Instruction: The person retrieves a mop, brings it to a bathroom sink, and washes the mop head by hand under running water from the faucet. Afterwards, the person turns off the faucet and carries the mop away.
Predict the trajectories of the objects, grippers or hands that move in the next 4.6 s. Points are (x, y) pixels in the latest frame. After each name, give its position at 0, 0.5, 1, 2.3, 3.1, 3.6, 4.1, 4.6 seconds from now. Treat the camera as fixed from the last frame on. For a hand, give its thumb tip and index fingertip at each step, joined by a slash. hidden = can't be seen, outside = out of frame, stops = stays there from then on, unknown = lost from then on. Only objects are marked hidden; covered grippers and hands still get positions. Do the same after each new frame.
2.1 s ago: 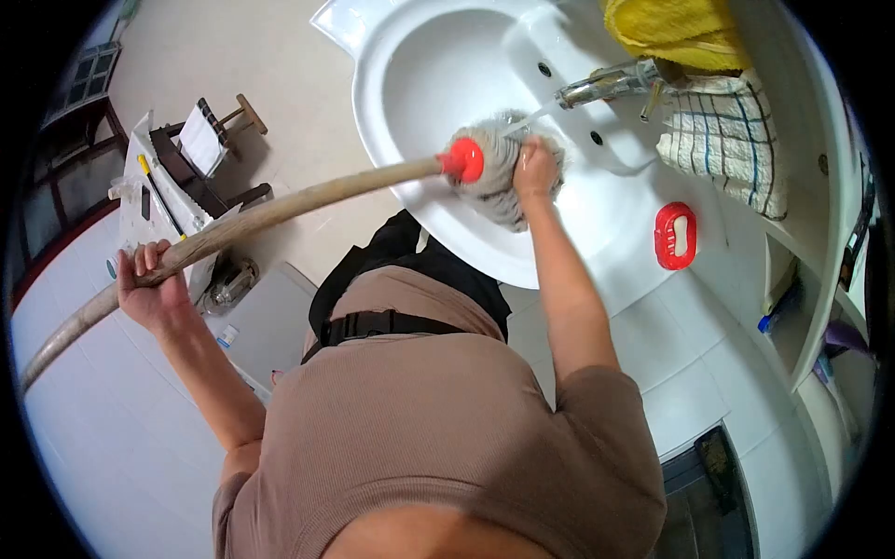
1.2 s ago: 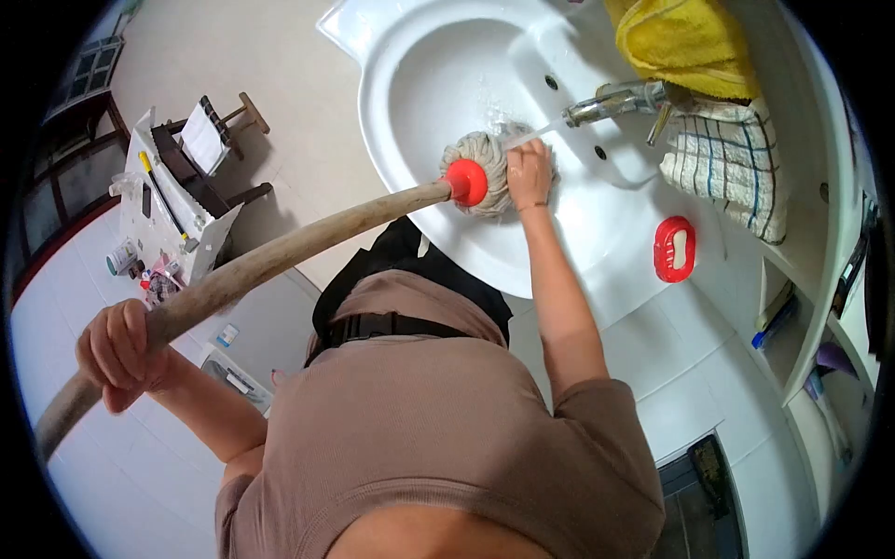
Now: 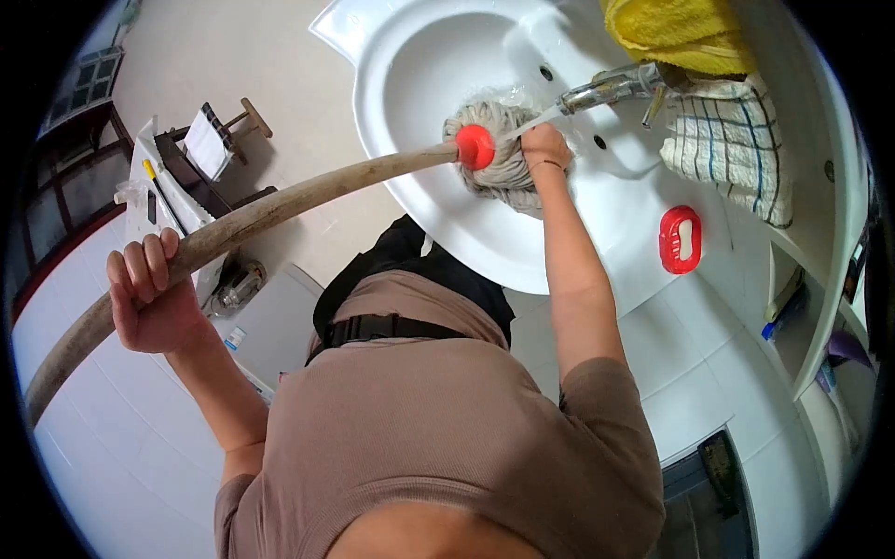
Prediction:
grey string mop with wooden handle and red collar: (329, 186) (324, 204) (321, 214) (329, 198) (322, 190) (332, 200) (332, 215) (337, 209)
left hand: (116, 285)/(130, 298) (105, 345)/(117, 340) (121, 282)/(134, 293) (116, 325)/(124, 310) (149, 233)/(163, 256) (154, 266)/(168, 279) (163, 291)/(171, 303) (167, 283)/(178, 296)
right hand: (531, 126)/(534, 135) (531, 133)/(540, 132) (515, 163)/(518, 162) (515, 110)/(518, 108) (519, 156)/(523, 140) (520, 116)/(524, 110) (529, 138)/(534, 137) (533, 139)/(540, 139)

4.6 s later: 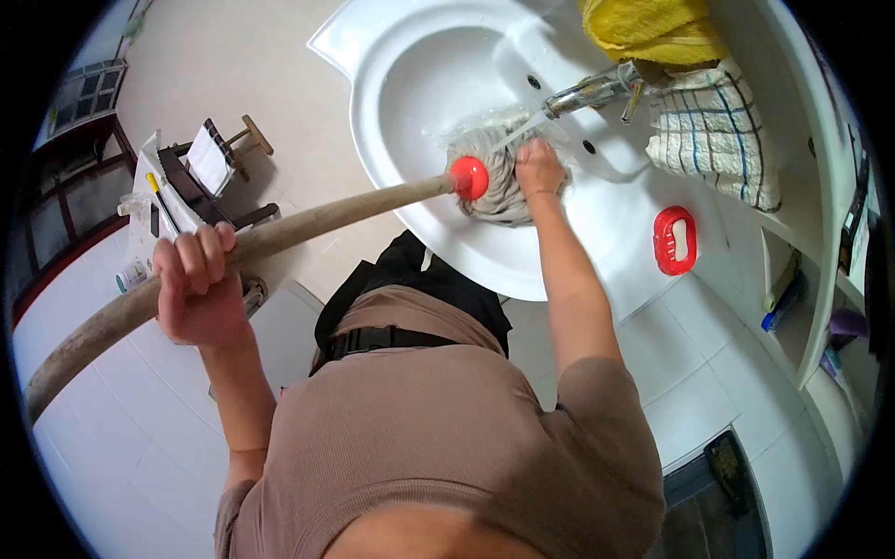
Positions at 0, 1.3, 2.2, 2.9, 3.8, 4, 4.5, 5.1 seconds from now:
grey string mop with wooden handle and red collar: (333, 215) (228, 219) (227, 257) (224, 253) (229, 247) (278, 294) (298, 382) (334, 370)
right hand: (524, 148)/(531, 147) (602, 147)/(605, 120) (511, 172)/(510, 152) (511, 160)/(508, 147) (497, 163)/(454, 149) (527, 152)/(493, 125) (525, 116)/(497, 110) (466, 118)/(465, 112)

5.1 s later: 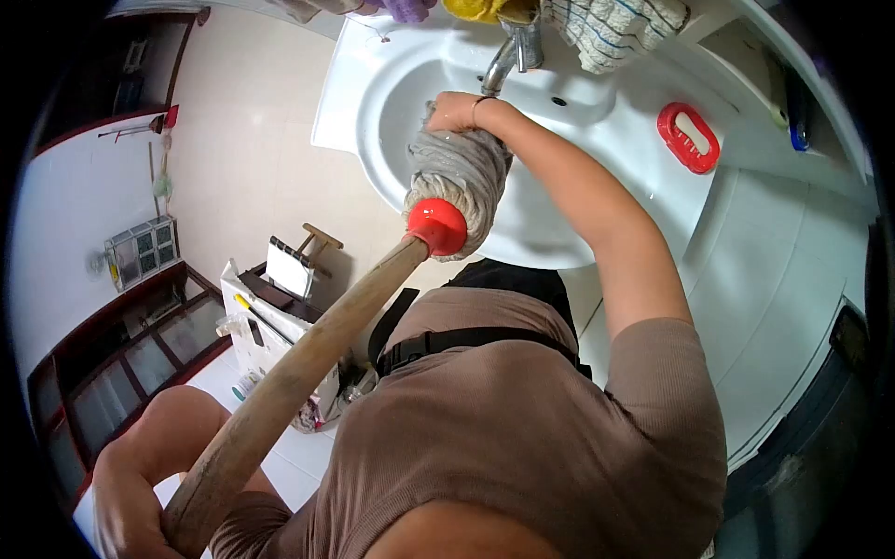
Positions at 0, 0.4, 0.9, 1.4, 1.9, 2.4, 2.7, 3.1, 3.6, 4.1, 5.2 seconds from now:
grey string mop with wooden handle and red collar: (350, 316) (368, 288) (329, 239) (360, 268) (363, 304) (361, 302) (370, 246) (345, 232) (339, 237) (334, 236) (315, 225)
left hand: outside (174, 550)/(170, 536) (161, 259)/(160, 270) (253, 350)/(249, 344) (255, 528)/(229, 491) (247, 509)/(226, 467) (284, 326)/(275, 316) (238, 232)/(251, 250) (232, 246)/(246, 266) (181, 260)/(202, 272) (118, 380)/(134, 354)
right hand: (437, 134)/(438, 131) (438, 132)/(440, 124) (488, 144)/(501, 148) (484, 142)/(488, 162) (492, 157)/(476, 163) (448, 167)/(455, 166) (487, 142)/(498, 146) (490, 148)/(499, 120) (474, 157)/(490, 141) (505, 157)/(499, 171) (484, 139)/(468, 151)

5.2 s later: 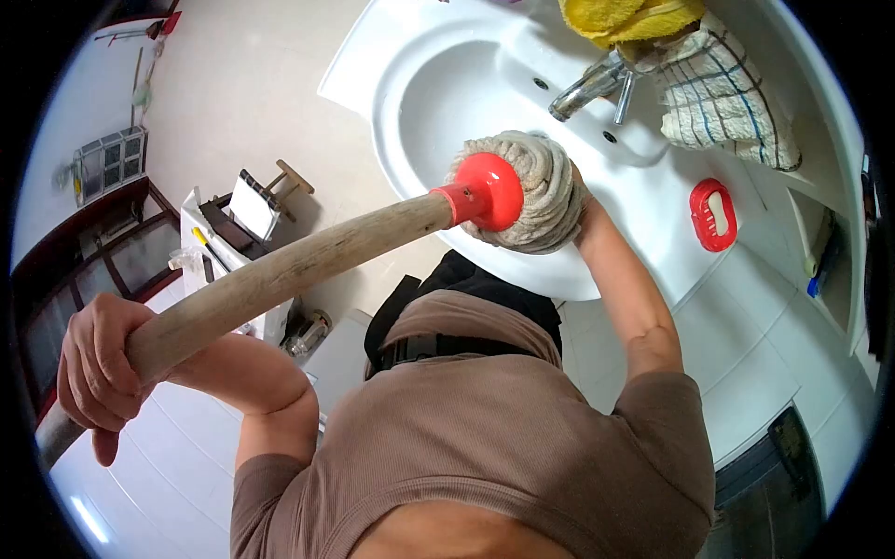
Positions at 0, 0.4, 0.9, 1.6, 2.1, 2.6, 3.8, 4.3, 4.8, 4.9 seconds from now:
grey string mop with wooden handle and red collar: (336, 249) (348, 254) (363, 270) (366, 242) (314, 190) (351, 29) (203, 13) (171, 20) (149, 22) (145, 17)
left hand: (106, 475)/(110, 427) (107, 472)/(111, 426) (121, 478)/(122, 424) (127, 354)/(143, 336) (113, 263)/(126, 270) (113, 138)/(119, 150) unknown
right hand: (526, 154)/(504, 161) (530, 153)/(509, 162) (536, 157)/(514, 165) (519, 168)/(506, 181) (519, 155)/(523, 159) (333, 139)/(329, 109) outside outside unknown

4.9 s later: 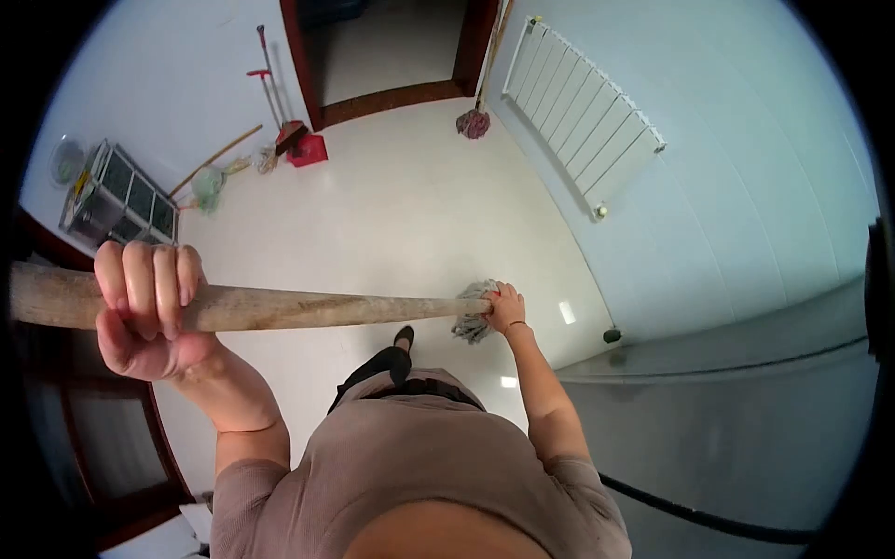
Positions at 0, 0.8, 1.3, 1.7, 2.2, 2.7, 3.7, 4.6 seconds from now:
grey string mop with wooden handle and red collar: (336, 310) (368, 85) (411, 62) (428, 46) (454, 30) (479, 61) (479, 61) hidden
left hand: (105, 325)/(120, 313) (419, 2)/(413, 5) (455, 4)/(450, 4) outside outside (461, 48)/(453, 49) (487, 90)/(483, 94) (563, 271)/(555, 262)
right hand: (489, 317)/(487, 299) (536, 291)/(538, 301) (536, 187)/(536, 195) (523, 162)/(521, 167) (514, 157)/(513, 163) (510, 149)/(508, 156) (520, 173)/(516, 181) (344, 308)/(339, 307)

